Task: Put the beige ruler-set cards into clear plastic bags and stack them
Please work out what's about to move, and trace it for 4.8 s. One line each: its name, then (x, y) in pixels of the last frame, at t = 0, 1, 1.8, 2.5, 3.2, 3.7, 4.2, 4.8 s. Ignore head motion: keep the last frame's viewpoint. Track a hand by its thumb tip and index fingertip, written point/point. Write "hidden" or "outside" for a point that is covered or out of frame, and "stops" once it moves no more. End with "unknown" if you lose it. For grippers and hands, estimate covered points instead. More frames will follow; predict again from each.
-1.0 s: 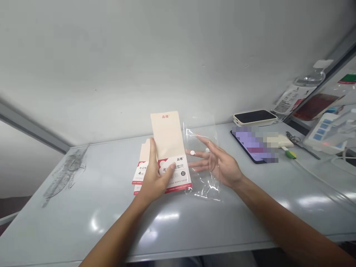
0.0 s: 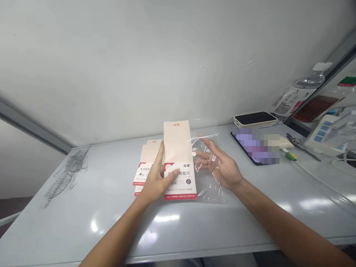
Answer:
beige ruler-set card: (179, 159) (181, 163) (191, 161) (191, 171) (191, 170) (183, 164) (183, 168) (183, 168)
clear plastic snap bag: (206, 162) (201, 163) (196, 162) (193, 170) (192, 168) (184, 162) (183, 166) (183, 166)
left hand: (179, 169)/(159, 146) (181, 172)/(165, 146) (173, 164)/(173, 169) (180, 177)/(176, 186) (190, 176)/(190, 175) (179, 166)/(178, 170) (158, 162)/(144, 156) (155, 164)/(140, 155)
right hand: (211, 143)/(199, 136) (207, 146)/(196, 140) (197, 157)/(187, 154) (188, 169)/(183, 172) (193, 164)/(184, 172) (188, 166)/(186, 167) (207, 154)/(213, 151) (214, 155)/(225, 151)

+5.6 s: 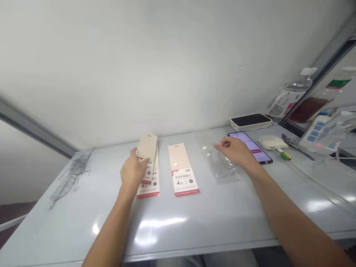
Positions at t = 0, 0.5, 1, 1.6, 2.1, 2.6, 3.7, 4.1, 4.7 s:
beige ruler-set card: (146, 158) (173, 155) (171, 156) (171, 157) (170, 158) (170, 160) (177, 164) (182, 165) (186, 171)
clear plastic snap bag: (219, 156) (193, 154) (199, 160) (199, 158) (199, 162) (199, 165) (197, 167) (191, 164) (195, 171)
left hand: (147, 158)/(137, 150) (173, 162)/(168, 154) (171, 160)/(168, 152) (172, 160)/(168, 152) (170, 161)/(166, 152) (171, 161)/(166, 152) (173, 161)/(172, 152) (174, 166)/(171, 153) (172, 163)/(180, 163)
right hand: (217, 147)/(223, 151) (201, 160)/(203, 167) (198, 159)/(202, 168) (199, 156)/(187, 149) (198, 156)/(184, 152) (196, 157)/(181, 158) (192, 157)/(183, 157) (186, 164)/(176, 164) (192, 164)/(186, 169)

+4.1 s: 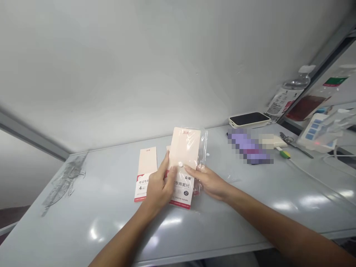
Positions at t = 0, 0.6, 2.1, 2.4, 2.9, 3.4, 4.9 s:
beige ruler-set card: (182, 167) (187, 174) (186, 168) (186, 168) (188, 170) (185, 178) (191, 186)
clear plastic snap bag: (191, 166) (195, 173) (187, 165) (187, 166) (188, 168) (186, 176) (180, 173)
beige ruler-set card: (146, 172) (146, 172) (146, 172) (146, 172) (146, 172) (146, 172) (146, 163)
clear plastic snap bag: (219, 161) (219, 161) (219, 161) (219, 161) (219, 161) (219, 161) (212, 156)
left hand: (174, 168)/(170, 154) (172, 165)/(180, 165) (173, 171)/(171, 180) (175, 170)/(173, 181) (176, 169)/(171, 173) (179, 171)/(179, 178) (149, 158)/(140, 154)
right hand: (186, 165)/(176, 166) (192, 166)/(186, 171) (186, 173)/(181, 179) (185, 173)/(180, 179) (185, 176)/(178, 179) (184, 181)/(178, 183) (207, 149)/(218, 153)

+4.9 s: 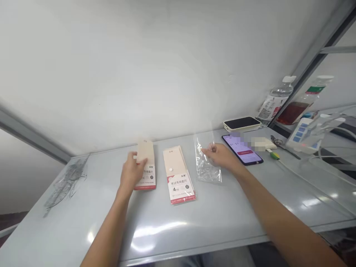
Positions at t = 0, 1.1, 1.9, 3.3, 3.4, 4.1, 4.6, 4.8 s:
beige ruler-set card: (146, 165) (172, 166) (172, 168) (166, 164) (164, 162) (165, 162) (171, 168) (172, 169)
clear plastic snap bag: (207, 157) (193, 159) (200, 155) (195, 167) (196, 167) (193, 168) (196, 166) (198, 166)
left hand: (148, 160)/(140, 157) (170, 169)/(169, 173) (171, 173)/(171, 168) (164, 163)/(163, 160) (162, 163)/(160, 160) (164, 164)/(162, 162) (170, 167)/(169, 159) (172, 167)/(172, 160)
right hand: (202, 151)/(213, 155) (192, 168)/(200, 172) (198, 156)/(191, 142) (198, 160)/(182, 148) (199, 159)/(184, 147) (197, 161)/(183, 147) (198, 158)/(185, 144) (199, 156)/(186, 143)

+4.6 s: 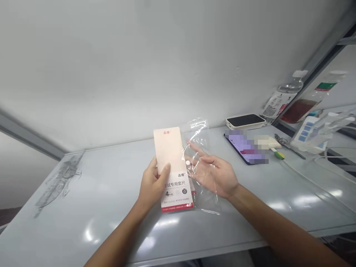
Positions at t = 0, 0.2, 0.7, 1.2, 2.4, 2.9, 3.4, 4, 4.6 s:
beige ruler-set card: (172, 168) (174, 169) (177, 172) (185, 175) (182, 170) (187, 175) (189, 176) (184, 175) (176, 169)
clear plastic snap bag: (200, 166) (202, 167) (193, 171) (203, 174) (187, 169) (187, 174) (190, 174) (184, 173) (177, 168)
left hand: (171, 166)/(170, 158) (172, 166)/(173, 158) (167, 163)/(175, 165) (174, 172)/(173, 182) (172, 170)/(165, 183) (177, 177)/(177, 187) (181, 175)/(174, 176) (179, 174)/(179, 179) (162, 161)/(158, 170)
right hand: (202, 158)/(187, 142) (202, 156)/(188, 141) (189, 162)/(179, 164) (198, 153)/(195, 166) (184, 172)/(177, 169) (182, 177)/(179, 181) (187, 179)/(183, 182) (185, 172)/(186, 179) (189, 168)/(194, 175)

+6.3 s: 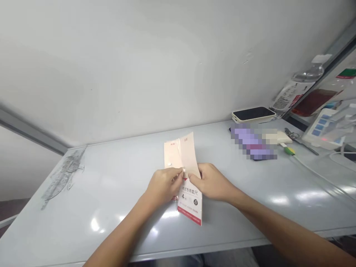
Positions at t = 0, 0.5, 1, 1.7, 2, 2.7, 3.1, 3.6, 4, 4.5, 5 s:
beige ruler-set card: (190, 178) (186, 177) (188, 175) (187, 177) (187, 170) (184, 163) (185, 164) (190, 164) (190, 165) (190, 169) (190, 169)
clear plastic snap bag: (190, 177) (186, 176) (188, 174) (187, 175) (188, 169) (185, 161) (186, 163) (192, 162) (192, 163) stops
left hand: (180, 175)/(182, 183) (179, 175)/(183, 179) (179, 172)/(180, 182) (180, 170)/(182, 177) (175, 165)/(174, 158) (172, 158)/(173, 165) (171, 157)/(173, 164) (157, 153)/(162, 158) (161, 157)/(165, 167) (166, 162)/(167, 172) (167, 164)/(168, 179)
right hand: (191, 175)/(192, 185) (187, 175)/(188, 184) (189, 173)/(192, 181) (187, 175)/(187, 183) (186, 170)/(181, 173) (187, 161)/(184, 170) (188, 160)/(187, 169) (193, 157)/(195, 169) (191, 160)/(193, 171) (191, 164)/(195, 175) (191, 166)/(196, 178)

